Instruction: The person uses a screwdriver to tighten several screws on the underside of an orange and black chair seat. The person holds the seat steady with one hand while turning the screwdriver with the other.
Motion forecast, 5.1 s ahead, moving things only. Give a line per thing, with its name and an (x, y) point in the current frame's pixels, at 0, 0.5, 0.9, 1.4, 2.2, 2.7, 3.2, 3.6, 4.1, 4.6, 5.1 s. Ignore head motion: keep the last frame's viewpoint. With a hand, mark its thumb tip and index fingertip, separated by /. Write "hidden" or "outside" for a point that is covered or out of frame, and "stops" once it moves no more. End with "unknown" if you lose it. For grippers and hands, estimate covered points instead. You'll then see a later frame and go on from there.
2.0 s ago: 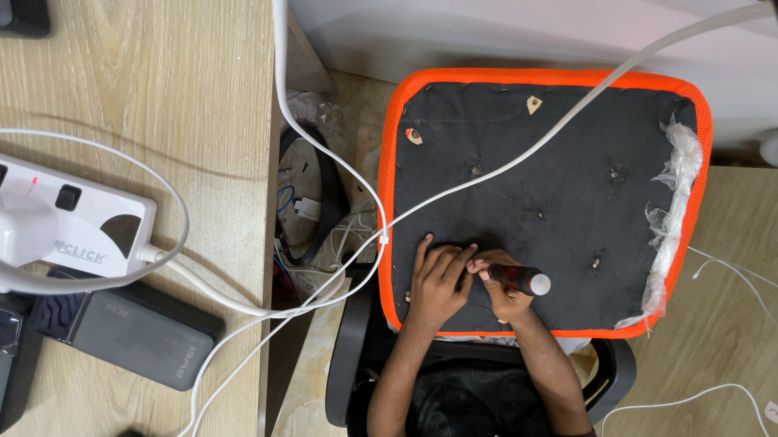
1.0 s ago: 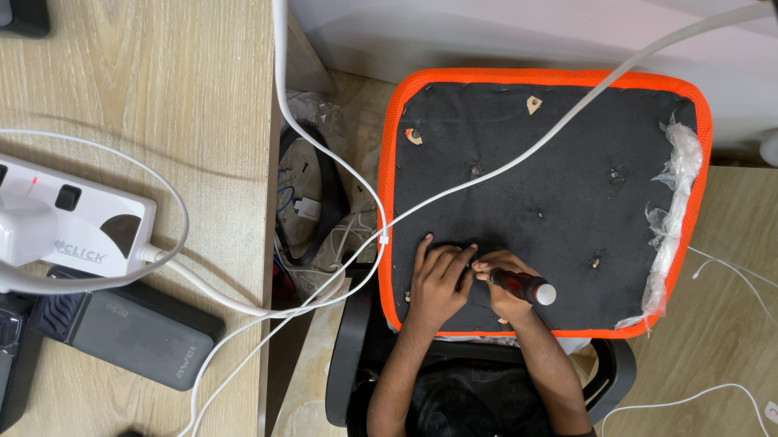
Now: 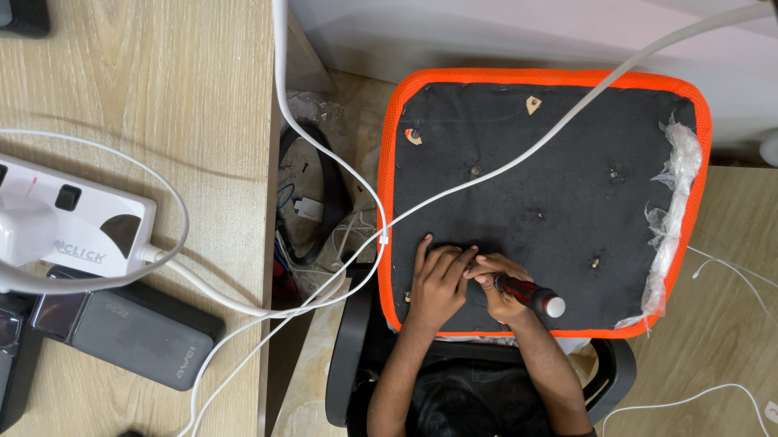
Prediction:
red and black screwdriver: (520, 290) (563, 264) (556, 225) (522, 265) (464, 309) (537, 276) (622, 241) (691, 227) (686, 251) (670, 281) (684, 284)
orange and black chair seat: (541, 203) (522, 202) (512, 200) (510, 201) (513, 201) (514, 202) (512, 203) (514, 203) (521, 204) (517, 204) (513, 203)
left hand: (467, 265)/(474, 248) (471, 274)/(456, 264) (471, 278)/(457, 276) (461, 277)/(451, 272) (416, 280)/(420, 268) (438, 277)/(445, 267) (463, 290)/(468, 282) (479, 294)/(479, 286) (508, 304)/(513, 292) (501, 300)/(509, 290) (531, 292)/(535, 277)
right hand: (475, 276)/(478, 261) (504, 256)/(510, 250) (505, 246)/(508, 235) (471, 269)/(475, 266) (442, 281)/(449, 278) (475, 271)/(485, 267) (567, 245)/(573, 243) (625, 229)/(631, 236) (621, 247)/(626, 252) (609, 257)/(612, 263) (621, 260)/(628, 263)

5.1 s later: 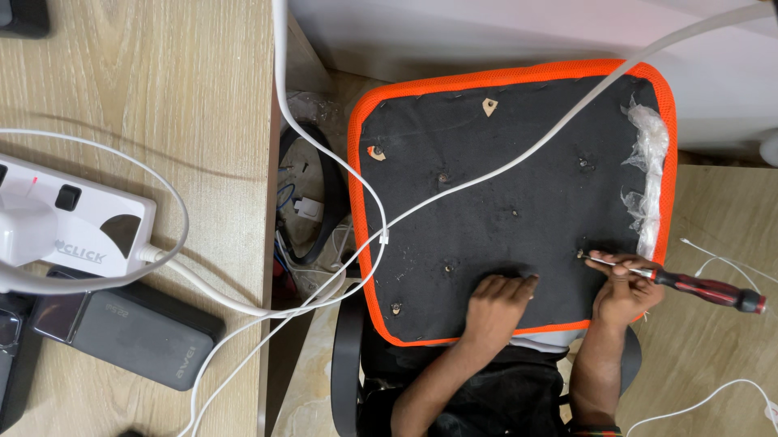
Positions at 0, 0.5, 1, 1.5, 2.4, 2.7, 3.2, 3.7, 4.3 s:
red and black screwdriver: (683, 283) (698, 299) (696, 293) (689, 300) (676, 276) (676, 262) (672, 280) (676, 257) (687, 283)
left hand: (530, 290)/(534, 275) (587, 263)/(606, 237) (588, 253)/(603, 225) (583, 258)/(600, 232) (579, 263)/(585, 253) (583, 262)/(583, 255) (583, 264)/(582, 252) (580, 263)/(576, 257) (580, 259)/(578, 250)
right hand: (620, 259)/(627, 261) (645, 268)/(651, 269) (631, 266)/(638, 266) (619, 267)/(624, 269) (604, 257)/(614, 262) (607, 259)/(616, 249) (603, 257)/(611, 261) (599, 254)/(614, 252) (617, 260)/(624, 261)

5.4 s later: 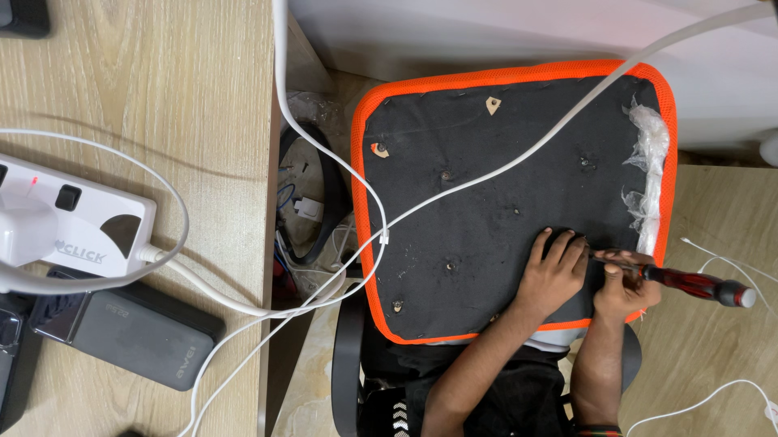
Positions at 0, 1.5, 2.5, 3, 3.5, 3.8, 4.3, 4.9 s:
red and black screwdriver: (681, 280) (685, 258) (676, 278) (676, 277) (671, 282) (683, 253) (680, 269) (678, 267)

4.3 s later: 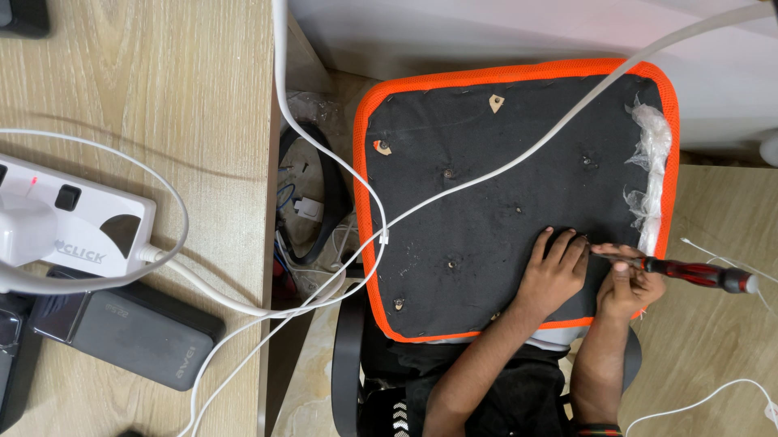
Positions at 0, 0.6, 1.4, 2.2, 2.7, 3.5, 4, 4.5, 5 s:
left hand: (582, 256)/(580, 247) (582, 255)/(581, 248) (581, 254)/(581, 247) (543, 278)/(529, 228) (531, 276)/(518, 230) (529, 277)/(517, 231) stops

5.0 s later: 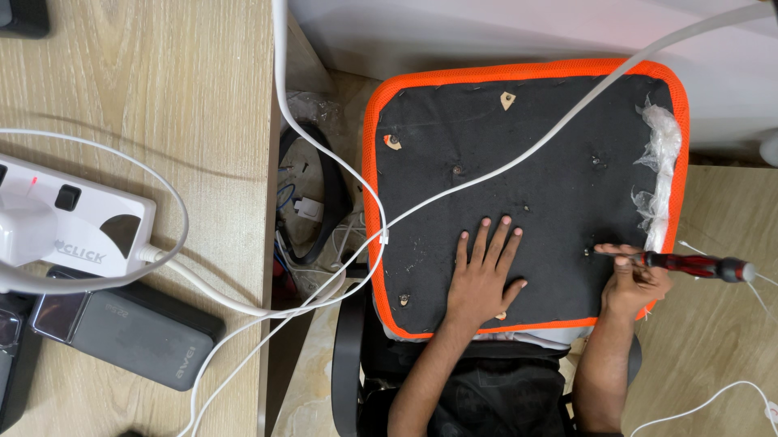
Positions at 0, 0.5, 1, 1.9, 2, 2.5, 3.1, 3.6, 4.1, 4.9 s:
red and black screwdriver: (681, 263) (684, 254) (678, 267) (688, 264) (688, 267) (669, 273) (681, 266) (676, 265) (664, 274) (659, 285)
right hand: (620, 251)/(627, 247) (619, 250)/(626, 242) (612, 246)/(623, 252) (620, 249)/(633, 242) (621, 248)/(631, 245) (608, 250)/(624, 247) (675, 274)/(678, 253) (667, 270)/(744, 267) (675, 286)/(732, 281) (656, 288)/(702, 285)

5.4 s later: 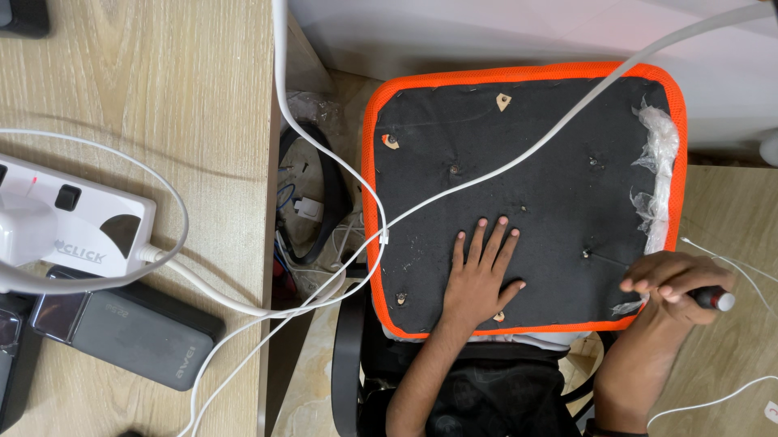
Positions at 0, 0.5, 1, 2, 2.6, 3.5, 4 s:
red and black screwdriver: (666, 280) (675, 274) (666, 273) (650, 279) (659, 282) (657, 275) (662, 285)
right hand: (677, 295)/(669, 286) (730, 285)/(699, 276) (716, 300)/(691, 267) (676, 303)/(658, 296) (699, 311)/(669, 290) (679, 293)/(670, 293) (704, 282)/(681, 295)

